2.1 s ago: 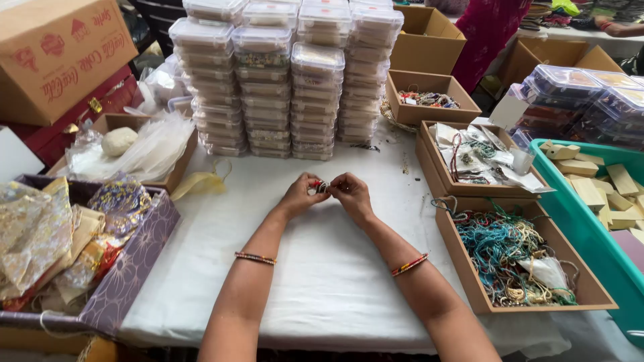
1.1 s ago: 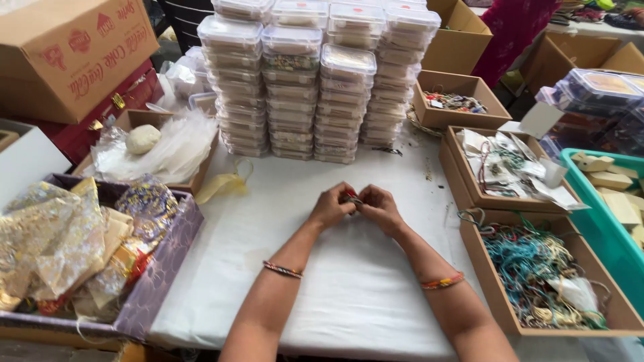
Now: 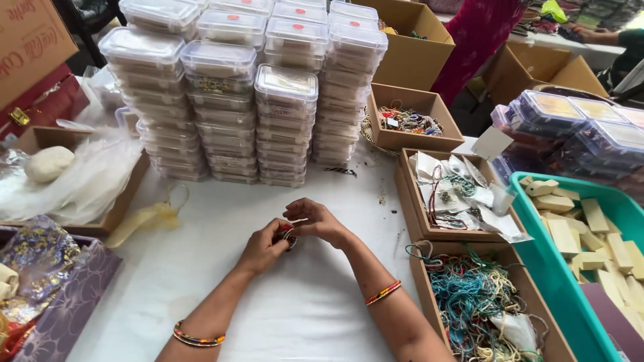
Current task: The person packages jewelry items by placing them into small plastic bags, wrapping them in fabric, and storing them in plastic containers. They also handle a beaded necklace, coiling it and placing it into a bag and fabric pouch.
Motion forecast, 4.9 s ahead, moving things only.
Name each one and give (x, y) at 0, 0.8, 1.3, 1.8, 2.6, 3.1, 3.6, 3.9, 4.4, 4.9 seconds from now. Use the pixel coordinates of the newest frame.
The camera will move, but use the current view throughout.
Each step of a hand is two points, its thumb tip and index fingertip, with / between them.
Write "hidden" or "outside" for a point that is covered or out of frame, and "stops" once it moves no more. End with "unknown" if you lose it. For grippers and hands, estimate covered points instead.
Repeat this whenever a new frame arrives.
coiled beaded necklace: (288, 235) (298, 200) (291, 208) (270, 230) (271, 227) (304, 199) (294, 205) (280, 217) stops
small clear plastic bag: hidden hidden hidden hidden hidden (248, 198) (248, 198) (264, 214) (268, 216) (270, 225)
left hand: (287, 241)/(290, 230) (296, 196)/(304, 195) (291, 199)/(291, 195) (123, 147)/(93, 150) (90, 135)/(83, 136) (247, 202)/(240, 187) (254, 214)/(260, 210) (263, 210)/(262, 202) (268, 211)/(273, 209) (275, 259)/(283, 202)
right hand: (292, 232)/(287, 208) (306, 197)/(291, 190) (295, 204)/(286, 195) (273, 224)/(268, 217) (275, 224)/(270, 216) (309, 195)/(308, 189) (298, 202)/(297, 194) (281, 218)/(277, 206) (278, 222)/(270, 215) (278, 229)/(271, 223)

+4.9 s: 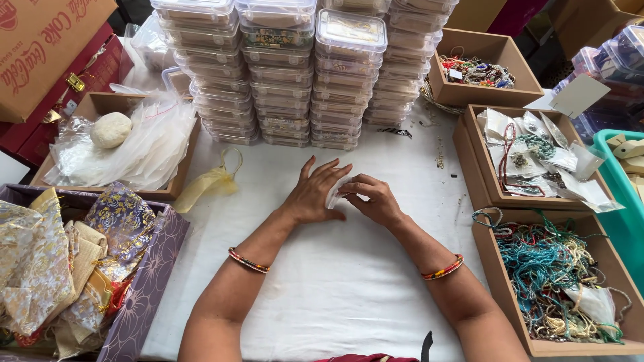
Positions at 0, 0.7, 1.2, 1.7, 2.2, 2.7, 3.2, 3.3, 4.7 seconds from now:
coiled beaded necklace: (345, 182) (353, 184) (337, 191) (334, 192) (332, 193) (337, 191) (332, 189) (331, 189) (355, 188)
small clear plastic bag: (336, 193) (336, 186) (333, 191) (338, 195) (331, 194) (334, 193) (330, 190) (328, 190) (355, 185)
left hand: (342, 228)/(349, 168) (349, 202)/(340, 178) (354, 206)/(350, 183) (346, 201)/(347, 175) (353, 207)/(342, 152) (352, 217)/(353, 159) (346, 202)/(343, 145) (340, 202)/(341, 143) (350, 167)/(359, 160)
right hand: (345, 197)/(339, 191) (355, 185)/(359, 174) (342, 199)/(340, 195) (345, 196)/(342, 195) (338, 205)/(332, 188) (346, 191)/(344, 188) (340, 199)/(335, 190) (341, 199)/(333, 186) (361, 185)/(363, 179)

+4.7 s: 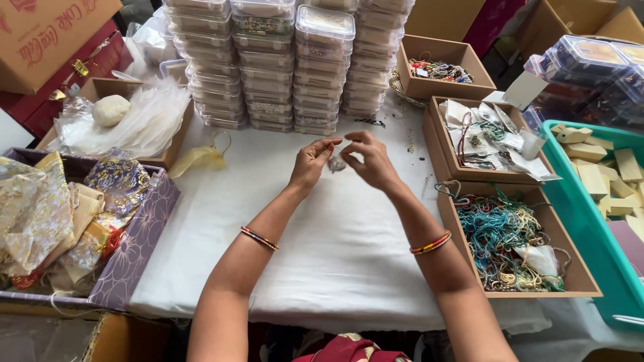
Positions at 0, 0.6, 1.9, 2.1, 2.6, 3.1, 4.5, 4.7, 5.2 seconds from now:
coiled beaded necklace: (337, 163) (336, 180) (314, 166) (314, 169) (309, 174) stops
small clear plastic bag: (337, 160) (340, 193) (314, 167) (315, 167) (314, 174) (323, 175) stops
beige fabric pouch: hidden hidden hidden hidden hidden hidden (76, 207) (76, 207) (75, 152)
purple pouch with gold print: (119, 183) (119, 183) (119, 183) (119, 183) (119, 183) (119, 183) (99, 156) (60, 140) (55, 152)
white and gold floral pouch: (40, 216) (40, 216) (40, 216) (40, 216) (40, 216) (41, 215) (30, 227) (36, 232) (36, 232)
left hand: (333, 144)/(341, 139) (309, 152)/(324, 158) (307, 167)/(311, 146) (308, 174)/(310, 161) (286, 167)/(289, 157) (71, 187)/(53, 172) (56, 178)/(41, 179) (88, 175)/(62, 170) (51, 147)/(48, 140)
right hand: (342, 158)/(344, 153) (389, 113)/(379, 118) (320, 180)/(325, 175) (333, 177)/(321, 167) (308, 197)/(311, 163) (312, 195)/(315, 168) (314, 199)/(315, 172) stops

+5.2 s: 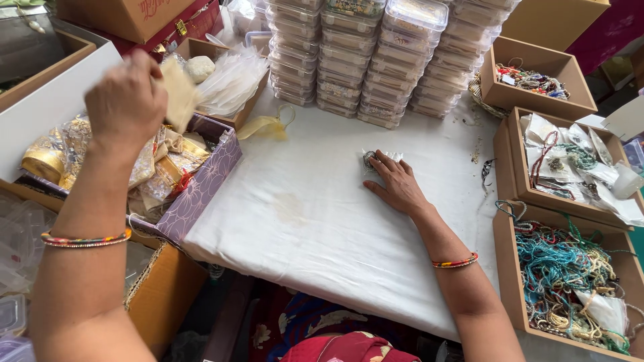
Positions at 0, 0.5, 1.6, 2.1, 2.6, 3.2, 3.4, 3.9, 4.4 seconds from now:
beige fabric pouch: (178, 94) (369, 123) (358, 135) (362, 135) (370, 133) (360, 135) (364, 137) (370, 143) (369, 141)
left hand: (159, 87)/(157, 81) (347, 125)/(356, 117) (365, 158)/(367, 152) (365, 165)/(380, 144) (372, 165)/(383, 154) (366, 155)/(368, 151) (365, 161)/(374, 154) (360, 162)/(359, 150) (369, 169)/(367, 157)
right hand: (365, 183)/(371, 158) (390, 157)/(398, 140) (378, 156)/(384, 143) (382, 161)/(386, 154) (380, 159)/(395, 150) (386, 161)/(385, 155) (373, 165)/(374, 159) (382, 160)/(388, 155) (384, 158)/(393, 155)

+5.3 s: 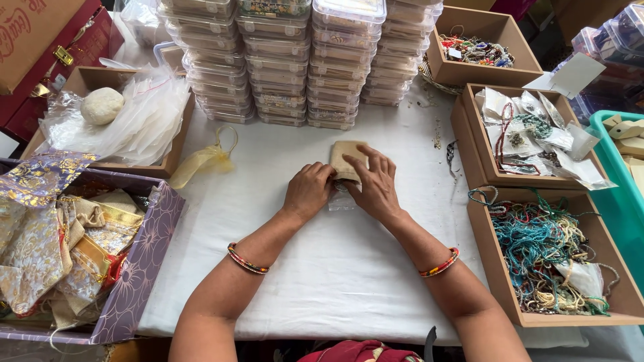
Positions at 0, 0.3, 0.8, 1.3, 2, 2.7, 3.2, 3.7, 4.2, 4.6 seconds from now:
small clear plastic bag: (341, 198) (344, 186) (341, 180) (371, 171) (346, 181) hidden hidden hidden hidden hidden
beige fabric pouch: (348, 160) (347, 159) (344, 156) (341, 149) (327, 155) (334, 156) (329, 153) (322, 156) (332, 164) (331, 160)
left hand: (332, 182)/(331, 175) (333, 173)/(336, 167) (338, 177)/(332, 157) (341, 178)/(347, 155) (334, 186)/(329, 171) (329, 178)/(328, 172) (327, 177)/(325, 173) (323, 164)/(320, 162) (329, 169)/(328, 162) (330, 176)/(330, 167)
right hand: (344, 182)/(347, 156) (357, 173)/(355, 164) (348, 178)/(348, 168) (364, 171)/(376, 154) (341, 186)/(345, 169) (332, 177)/(343, 163) (340, 168)/(336, 160) (334, 168)/(337, 157) (334, 167)/(341, 163) (332, 171)/(344, 154)

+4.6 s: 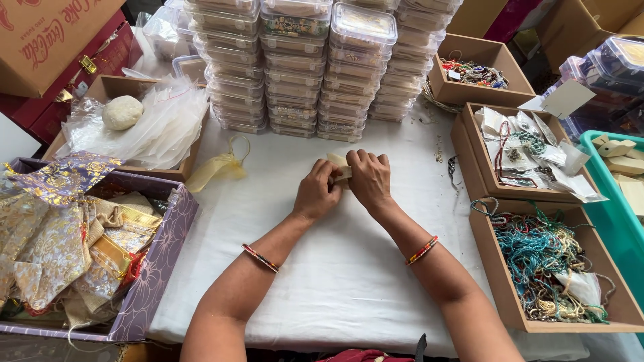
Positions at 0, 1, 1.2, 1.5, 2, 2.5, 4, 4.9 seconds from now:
beige fabric pouch: (339, 167) (344, 172) (345, 171) (348, 179) (348, 177) (345, 172) (374, 177) (353, 188)
left hand: (339, 182)/(339, 173) (327, 176)/(330, 176) (329, 182)/(331, 180) (347, 176)/(345, 166) (347, 188)/(347, 165) (353, 193)/(343, 179) (342, 173)/(339, 145) (343, 199)/(345, 186)
right hand: (339, 178)/(352, 162) (360, 180)/(352, 170) (354, 193)/(342, 174) (356, 196)/(353, 174) (355, 189)/(353, 176) (352, 195)/(352, 193) (381, 162)/(383, 163) (357, 200)/(356, 189)

